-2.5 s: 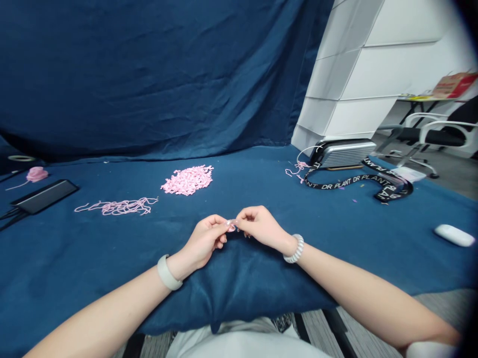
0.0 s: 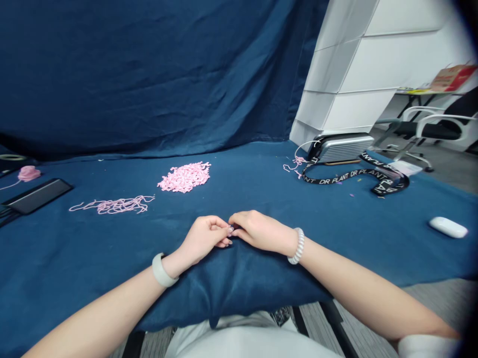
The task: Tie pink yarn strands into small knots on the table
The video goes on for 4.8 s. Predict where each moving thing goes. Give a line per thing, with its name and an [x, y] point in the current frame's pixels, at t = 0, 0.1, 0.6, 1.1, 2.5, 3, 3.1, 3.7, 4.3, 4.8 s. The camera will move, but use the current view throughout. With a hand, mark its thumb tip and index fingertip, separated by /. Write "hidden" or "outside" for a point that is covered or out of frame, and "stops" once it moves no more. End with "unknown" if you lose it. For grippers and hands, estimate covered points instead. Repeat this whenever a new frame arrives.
small pink yarn knot: [230, 231] [231, 232] hidden hidden [227, 220] [227, 218] [227, 218] [226, 220] stops
left hand: [235, 227]/[230, 232] [235, 229]/[230, 233] [223, 224]/[222, 217] [222, 218]/[221, 215] [228, 218]/[228, 222] [223, 216]/[224, 221] [223, 216]/[224, 220] [228, 219]/[228, 223] [223, 215]/[224, 224] [226, 217]/[226, 227]
right hand: [234, 231]/[233, 231] [233, 232]/[233, 233] [236, 233]/[227, 230] [235, 228]/[234, 230] [230, 219]/[227, 221] [231, 218]/[231, 223] [231, 219]/[231, 224] [229, 223]/[231, 228] [229, 221]/[232, 228] [231, 217]/[234, 230]

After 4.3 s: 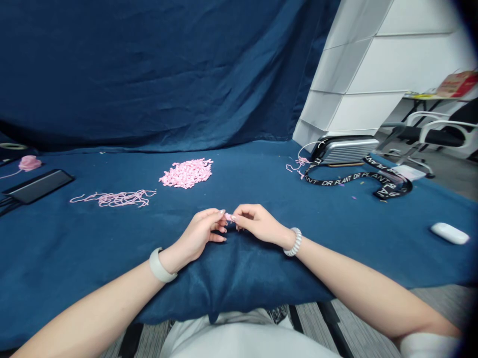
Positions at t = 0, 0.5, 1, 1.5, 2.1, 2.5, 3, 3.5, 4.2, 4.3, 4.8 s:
small pink yarn knot: [229, 217] [229, 220] [229, 218] [229, 218] [228, 215] [229, 218] [227, 217] [223, 187] [238, 172] stops
left hand: [226, 212]/[226, 221] [229, 214]/[228, 224] [228, 212]/[227, 222] [230, 216]/[227, 224] [225, 209]/[228, 219] [227, 213]/[230, 220] [226, 212]/[228, 218] [216, 208]/[221, 207] [119, 203]/[117, 204] [127, 208]/[125, 206] [114, 196]/[114, 196]
right hand: [231, 218]/[234, 226] [234, 214]/[236, 227] [232, 218]/[235, 227] [233, 213]/[238, 224] [234, 213]/[237, 222] [234, 211]/[236, 224] [231, 216]/[233, 225] [227, 183]/[230, 191] [257, 175]/[249, 160] [250, 190]/[240, 176] [239, 206]/[233, 195]

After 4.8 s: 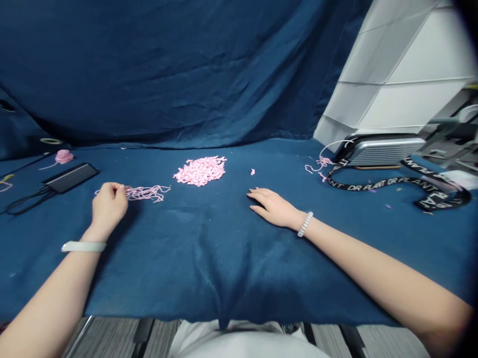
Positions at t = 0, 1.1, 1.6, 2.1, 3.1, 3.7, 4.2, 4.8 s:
pink yarn strand: hidden [96, 139] [162, 169] [250, 208] [244, 227] [254, 230] [261, 211] [261, 199]
left hand: [132, 191]/[132, 190] [74, 106]/[87, 107] unknown
right hand: [252, 207]/[246, 195] [253, 207]/[248, 198] [254, 202]/[252, 180] [246, 215]/[239, 224] [257, 221]/[251, 219] [283, 210]/[291, 218] [280, 183]/[276, 189] [282, 179]/[281, 173]

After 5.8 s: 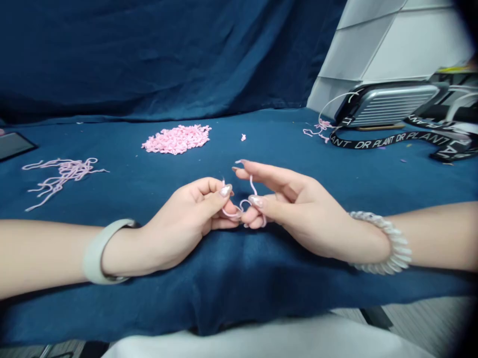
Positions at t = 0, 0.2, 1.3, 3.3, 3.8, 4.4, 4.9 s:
pink yarn strand: [245, 204] [247, 215] [250, 227] [252, 222] [251, 220] [247, 224] [249, 225]
left hand: [231, 188]/[230, 202] [232, 196]/[233, 211] [247, 203]/[237, 208] [249, 204]/[240, 215] [249, 205]/[239, 214] [248, 201]/[234, 213] [243, 200]/[234, 211]
right hand: [253, 198]/[239, 164] [256, 200]/[236, 191] [239, 189]/[247, 206] unknown

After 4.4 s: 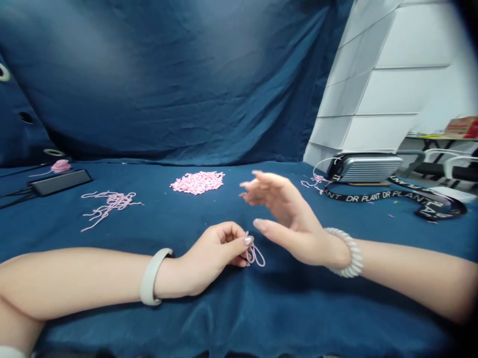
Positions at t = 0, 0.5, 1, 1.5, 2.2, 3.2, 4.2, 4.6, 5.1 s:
pink yarn strand: [255, 254] [256, 255] [256, 262] [255, 261] [244, 242] [246, 257] [246, 257] [246, 255] [244, 259]
left hand: [255, 235]/[245, 245] [252, 234]/[245, 243] [252, 236]/[245, 241] [253, 239]/[248, 246] [249, 225]/[242, 234] [259, 240]/[249, 247] stops
right hand: [262, 224]/[261, 180] [249, 232]/[248, 248] [240, 256]/[250, 262] [238, 253]/[245, 263] [243, 252]/[247, 261] [245, 226]/[254, 239] [246, 229]/[254, 239] [248, 220]/[257, 235] [242, 228]/[253, 250]

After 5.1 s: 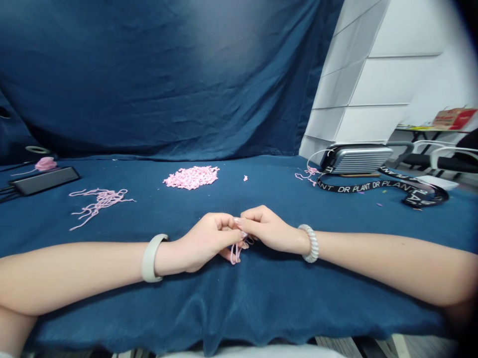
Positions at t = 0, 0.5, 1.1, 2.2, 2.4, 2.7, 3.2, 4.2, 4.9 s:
pink yarn strand: [237, 251] [236, 253] [239, 242] [238, 223] [234, 235] [230, 236] [230, 235] [229, 228] [232, 228]
left hand: [250, 232]/[244, 237] [253, 234]/[245, 244] [245, 230]/[243, 234] [225, 188]/[224, 197] [230, 192]/[228, 200] [235, 190]/[232, 200] [239, 194]/[231, 205] [239, 202]/[233, 216] [239, 209]/[233, 219]
right hand: [234, 220]/[246, 242] [236, 218]/[247, 237] [233, 255]/[232, 252] [244, 236]/[245, 246] [240, 243]/[241, 248] [239, 240]/[241, 247] [244, 232]/[249, 242] [236, 214]/[239, 220] [236, 212]/[239, 207]

